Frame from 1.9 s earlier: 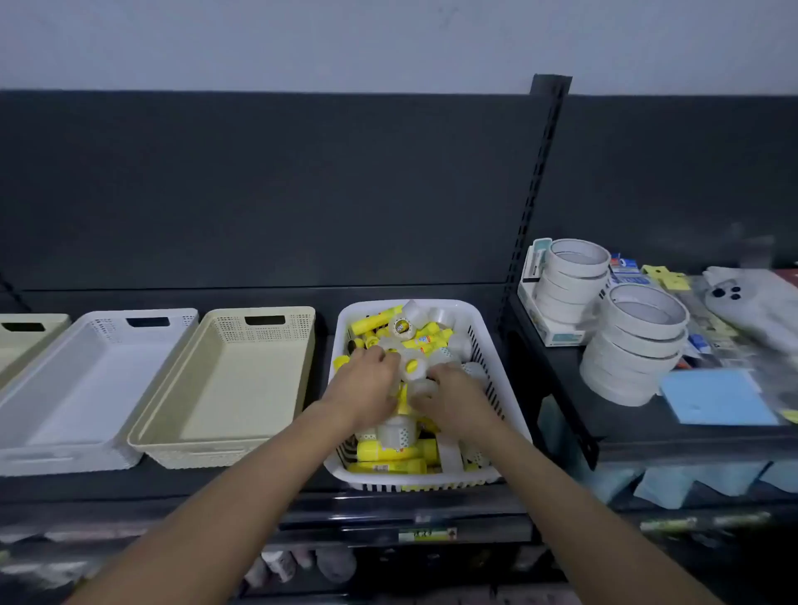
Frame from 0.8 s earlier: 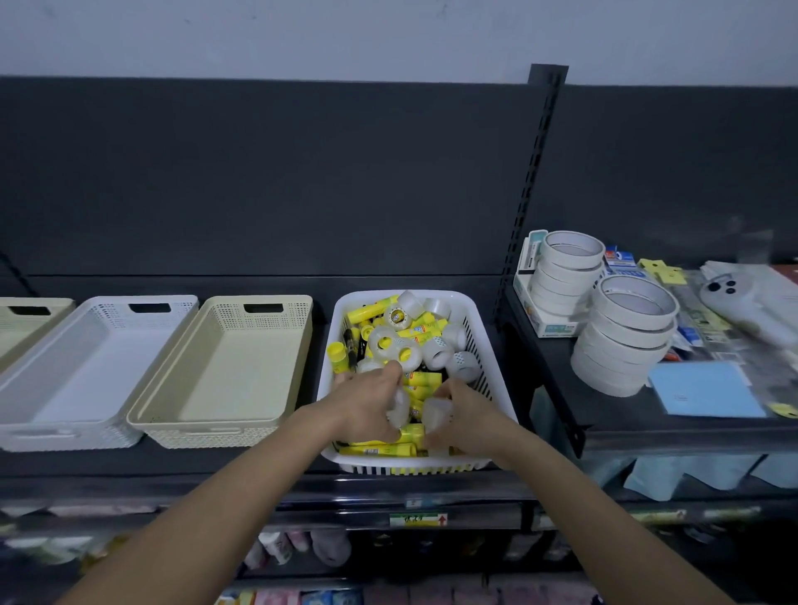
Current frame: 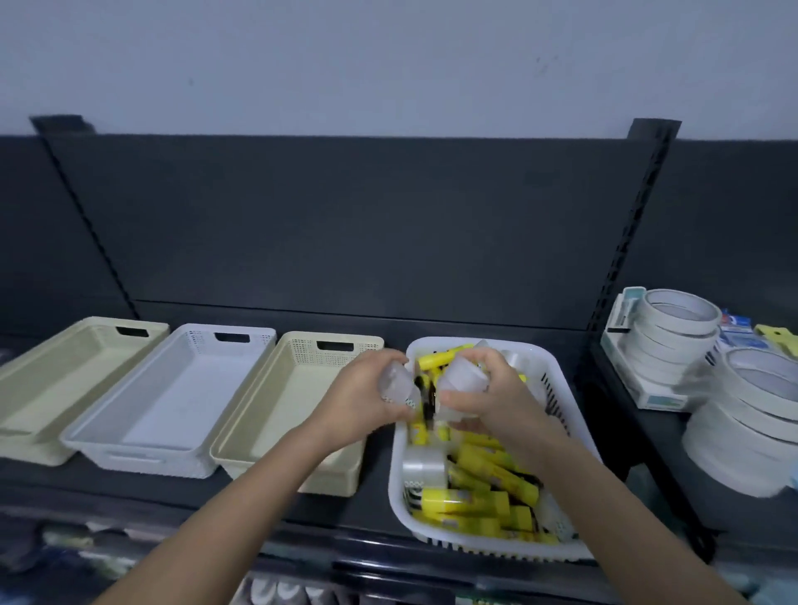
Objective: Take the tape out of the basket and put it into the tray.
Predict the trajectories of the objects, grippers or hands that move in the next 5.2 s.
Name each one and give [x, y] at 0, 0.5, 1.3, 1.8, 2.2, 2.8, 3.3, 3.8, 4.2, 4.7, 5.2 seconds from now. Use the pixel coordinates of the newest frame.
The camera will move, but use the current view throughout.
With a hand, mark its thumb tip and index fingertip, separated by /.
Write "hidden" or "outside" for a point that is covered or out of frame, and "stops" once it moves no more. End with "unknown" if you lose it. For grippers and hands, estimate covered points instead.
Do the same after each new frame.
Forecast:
clear tape roll: [399, 387] [301, 379] stops
clear tape roll: [461, 382] [329, 375] [334, 380] stops
clear tape roll: hidden hidden hidden [481, 415] [471, 406] [469, 369] [317, 372] [295, 427] [286, 433] stops
bunch of clear tape rolls: hidden hidden hidden [511, 407] [507, 408] [506, 378] [366, 354] [318, 384] [327, 415] stops
wide clear tape roll: [424, 467] [424, 467] [424, 467] [424, 467] [424, 467] [424, 467] [424, 467] [424, 467] [424, 467] [437, 447] [443, 444]
left hand: [414, 411]/[409, 358] [298, 399]/[301, 365] [404, 372]/[413, 344] [463, 414]/[507, 408] [473, 406]/[495, 400] [469, 363]/[476, 350] [316, 369]/[322, 359] [294, 410]/[306, 385] [357, 383]/[365, 363] [442, 450]/[458, 429] [439, 454]/[462, 417]
right hand: [436, 393]/[452, 358] [319, 381]/[328, 356] [458, 361]/[458, 355] [508, 411]/[505, 397] [507, 420]/[507, 393] [499, 380]/[506, 373] [358, 347]/[369, 335] [318, 397]/[324, 377] [389, 356]/[386, 336] [481, 410]/[473, 388] [468, 414]/[462, 399]

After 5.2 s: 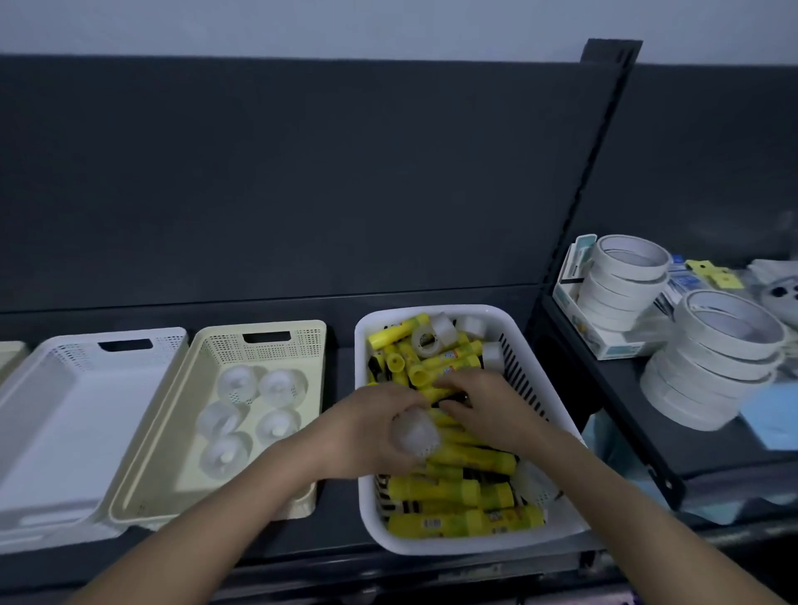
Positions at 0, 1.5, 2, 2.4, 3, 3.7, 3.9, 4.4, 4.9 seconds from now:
wide clear tape roll: [415, 434] [280, 353] [243, 398] [253, 393] hidden hidden hidden hidden hidden
bunch of clear tape rolls: [434, 336] [414, 325] [266, 380] [268, 385] [271, 416] hidden hidden hidden hidden
small clear tape rolls: hidden hidden [417, 344] [417, 344] [417, 344] [420, 345] [422, 341] [434, 349] [472, 328]
bunch of clear tape rolls: [536, 482] [536, 482] [536, 482] [536, 482] [536, 482] [502, 365] [492, 343] [486, 346] [497, 366]
left hand: [418, 456]/[436, 407] [286, 369]/[277, 323] [237, 414]/[240, 367] [252, 406]/[257, 363] [432, 421]/[447, 383] [434, 357]/[429, 333] [433, 346]/[419, 334] [442, 350]/[441, 336] [480, 321]/[469, 304]
right hand: [439, 398]/[429, 381] [410, 313]/[418, 302] [283, 388]/[277, 358] [292, 392]/[281, 358] [520, 450]/[536, 447] [507, 378]/[509, 378] [495, 351]/[492, 345] [487, 347]/[489, 356] [493, 371]/[500, 358]

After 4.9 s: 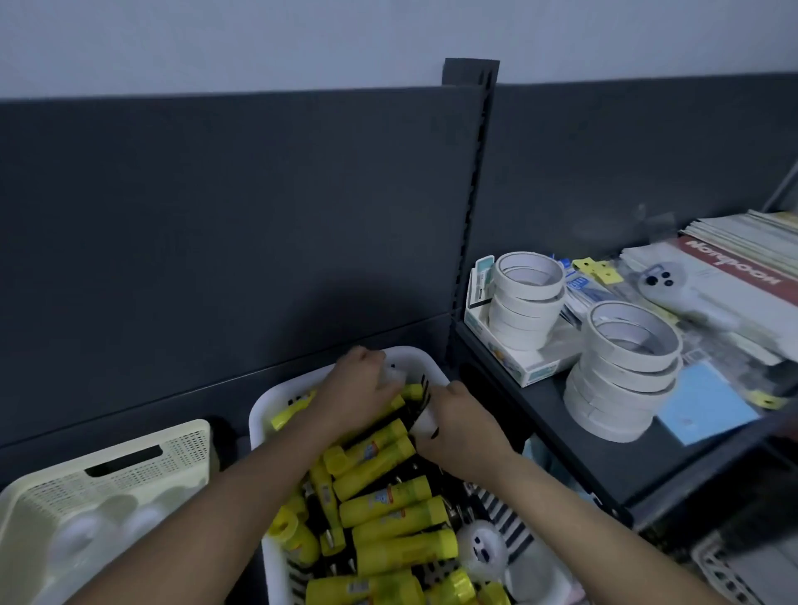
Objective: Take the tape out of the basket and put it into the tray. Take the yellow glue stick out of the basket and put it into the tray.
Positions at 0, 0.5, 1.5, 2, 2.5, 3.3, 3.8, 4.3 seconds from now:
small clear tape rolls: [391, 375] [390, 373] [371, 406] [310, 419] outside hidden hidden hidden
bunch of clear tape rolls: [426, 422] [441, 423] [474, 551] [438, 503] outside outside hidden hidden
bunch of yellow glue sticks: hidden hidden hidden hidden hidden [275, 555] [283, 505] [355, 493]
bunch of yellow glue sticks: hidden hidden hidden hidden hidden [358, 552] [360, 464] [374, 415]
left hand: [398, 372]/[383, 351] [394, 377]/[378, 379] [390, 421]/[376, 383] [328, 440]/[317, 395] outside/[82, 591] [223, 576]/[219, 507] [297, 475]/[283, 491] [392, 485]/[362, 480]
right hand: [423, 430]/[428, 411] [435, 431]/[433, 399] [491, 560]/[483, 536] [440, 523]/[423, 482] outside/[138, 576] [287, 473]/[277, 458] [386, 464]/[367, 445] [396, 427]/[401, 430]

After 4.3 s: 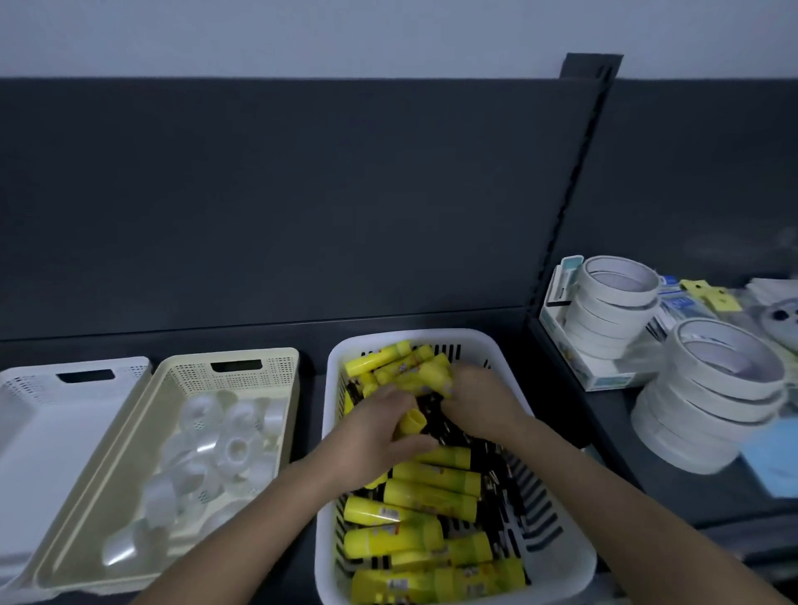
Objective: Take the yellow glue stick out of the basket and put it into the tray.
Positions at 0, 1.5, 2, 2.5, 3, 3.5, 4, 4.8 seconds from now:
bunch of yellow glue sticks: [401, 430] [347, 410] [216, 397] [60, 447] [74, 468] [58, 455] [51, 449] [51, 449]
bunch of yellow glue sticks: [431, 378] [419, 467] [302, 416] [65, 417] [19, 421] [33, 460] [34, 525] [34, 525]
bunch of yellow glue sticks: hidden hidden hidden hidden hidden hidden [315, 421] [384, 397]
left hand: [435, 436]/[410, 425] [372, 407]/[353, 362] [222, 392]/[199, 357] [30, 456]/[16, 434] [22, 459]/[24, 410] outside [101, 443]/[119, 397] [386, 397]/[381, 358]
right hand: [450, 395]/[453, 398] [413, 476]/[424, 472] [282, 418]/[278, 406] [65, 414]/[72, 402] [27, 428]/[41, 413] [53, 445]/[85, 400] [200, 407]/[218, 375] [442, 383]/[435, 373]

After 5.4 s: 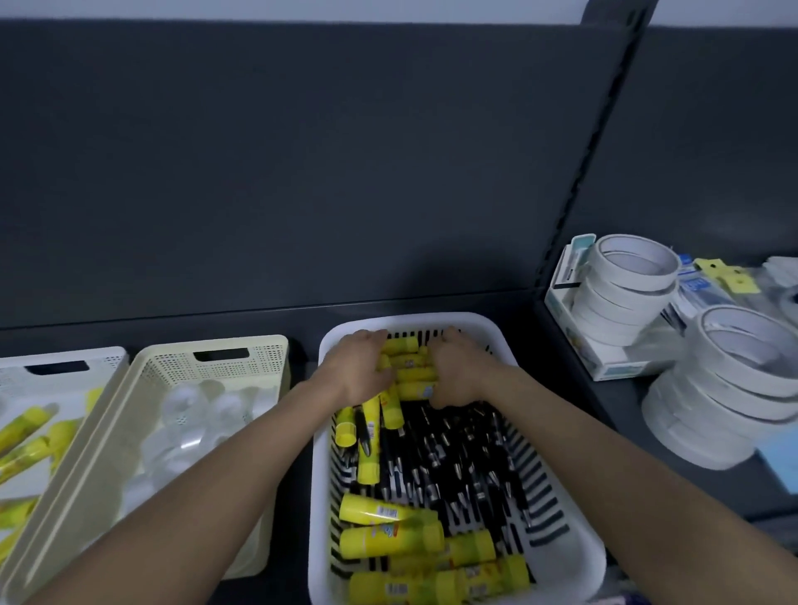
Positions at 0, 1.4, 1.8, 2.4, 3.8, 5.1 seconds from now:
bunch of yellow glue sticks: [388, 393] [405, 390] [410, 395] [405, 355] outside outside
bunch of yellow glue sticks: [415, 371] [461, 352] [459, 353] [459, 335] [18, 411] [25, 445]
left hand: [390, 369]/[383, 344] [415, 397]/[397, 382] [418, 412]/[397, 375] [408, 371]/[405, 368] outside [194, 461]/[213, 413]
right hand: [433, 400]/[435, 367] [459, 387]/[469, 381] [451, 387]/[462, 376] [450, 369]/[455, 366] outside [284, 424]/[286, 411]

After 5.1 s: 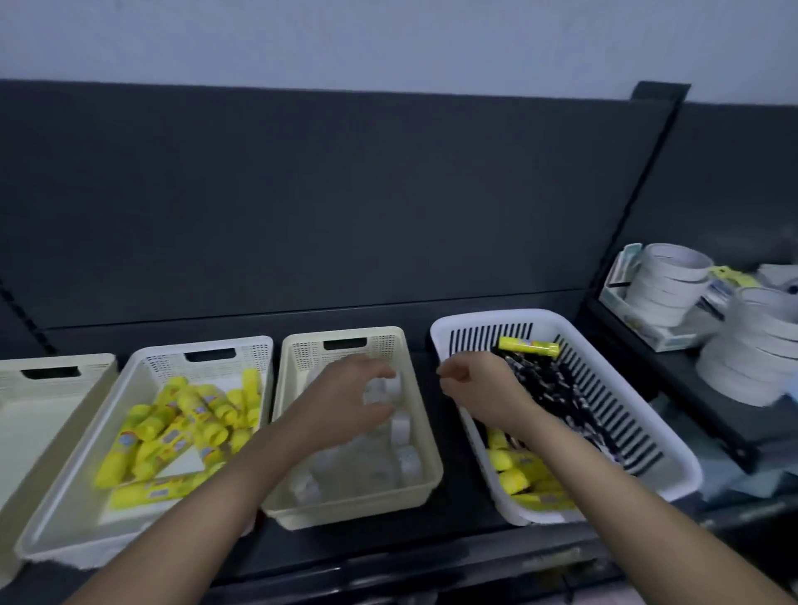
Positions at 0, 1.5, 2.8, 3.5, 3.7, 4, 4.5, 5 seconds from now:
bunch of yellow glue sticks: [511, 469] [504, 409] [507, 410] [588, 475] [577, 449] [505, 389] [238, 378] [164, 427]
bunch of yellow glue sticks: [544, 494] [538, 503] [542, 424] [601, 375] [607, 363] [563, 325] [327, 360] [227, 399]
left hand: [392, 402]/[395, 369] [526, 414]/[527, 413] [529, 414]/[534, 412] [608, 493]/[591, 477] [605, 460]/[588, 441] [528, 385]/[523, 389] [257, 372]/[246, 372] [169, 428]/[158, 421]
right hand: [445, 379]/[439, 372] [558, 502]/[590, 481] [572, 447]/[568, 429] [614, 361]/[598, 365] [618, 346]/[597, 348] [562, 314]/[556, 314] [298, 349]/[295, 354] [186, 416]/[186, 417]

